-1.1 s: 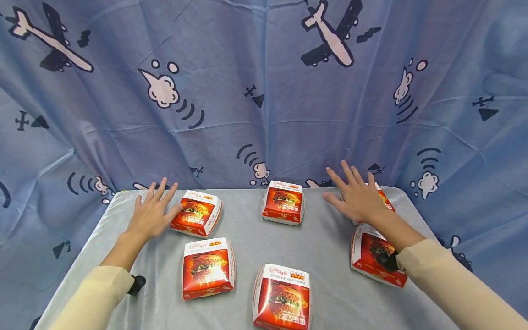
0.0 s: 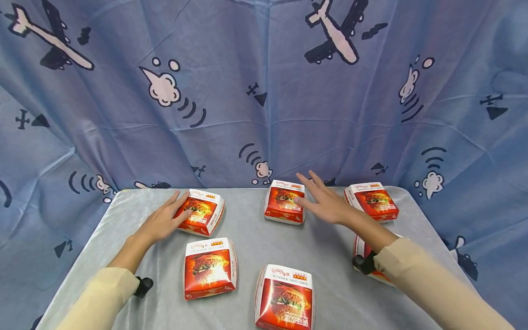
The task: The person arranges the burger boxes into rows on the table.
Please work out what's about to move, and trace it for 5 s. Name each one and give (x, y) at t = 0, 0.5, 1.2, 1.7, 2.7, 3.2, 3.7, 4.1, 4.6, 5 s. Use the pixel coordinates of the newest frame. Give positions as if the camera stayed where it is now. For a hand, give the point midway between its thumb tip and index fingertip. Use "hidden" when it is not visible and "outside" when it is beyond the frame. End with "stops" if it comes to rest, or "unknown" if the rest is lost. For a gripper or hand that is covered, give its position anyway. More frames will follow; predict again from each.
red and white burger box: (200, 212) (206, 210) (211, 209) (214, 209) (222, 210) stops
left hand: (201, 201) (208, 199) (211, 201) (211, 202) (218, 203) (220, 203) (226, 208) (226, 207) (220, 205) (220, 203)
right hand: (305, 185) (291, 187) (271, 190) (261, 199) (244, 214) (245, 220) (245, 217) (243, 221) (242, 224) (245, 220)

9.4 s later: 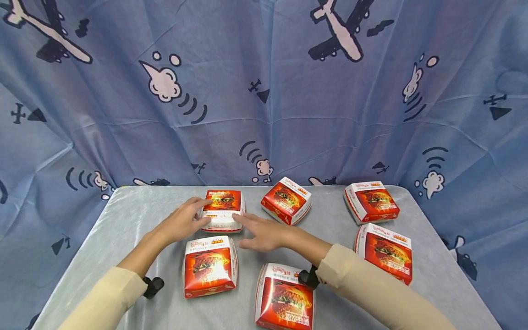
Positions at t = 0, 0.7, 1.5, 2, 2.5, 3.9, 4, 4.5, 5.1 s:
red and white burger box: (210, 266) (210, 266) (210, 266) (212, 267) (216, 270) (222, 265) stops
left hand: (221, 210) (219, 228) (217, 238) (218, 241) (223, 243) (226, 242) (227, 244) stops
right hand: (244, 228) (238, 242) (235, 254) (237, 258) (241, 252) stops

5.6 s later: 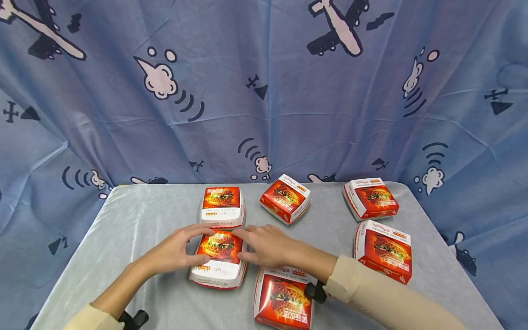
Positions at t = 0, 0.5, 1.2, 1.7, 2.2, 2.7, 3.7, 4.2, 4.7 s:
red and white burger box: (283, 296) (283, 296) (283, 296) (283, 296) (283, 296) (283, 296) (287, 294) (287, 281) (284, 267)
left hand: (224, 244) (222, 242) (220, 241) (219, 242) (218, 244) (234, 241) (288, 298) (285, 288) (285, 271)
right hand: (244, 243) (243, 243) (242, 241) (242, 242) (240, 244) (256, 239) (294, 262) (302, 251) (298, 251)

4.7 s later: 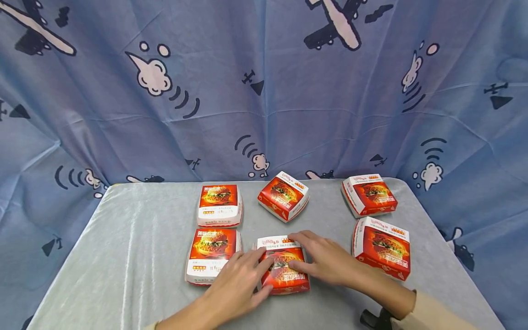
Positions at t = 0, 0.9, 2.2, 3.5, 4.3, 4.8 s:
left hand: (284, 270) (280, 261) (280, 256) stops

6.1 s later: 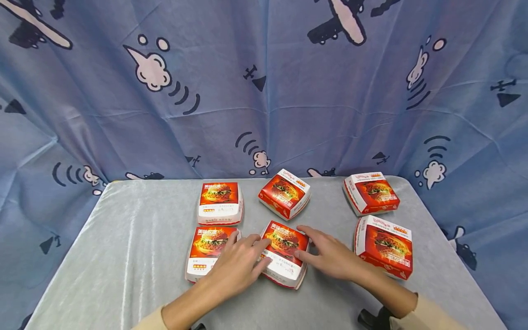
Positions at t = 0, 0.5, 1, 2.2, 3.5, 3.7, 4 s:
left hand: (279, 250) (279, 249) (279, 252) (281, 210) (279, 194) stops
right hand: (303, 237) (303, 235) (300, 234) (309, 208) (302, 195) stops

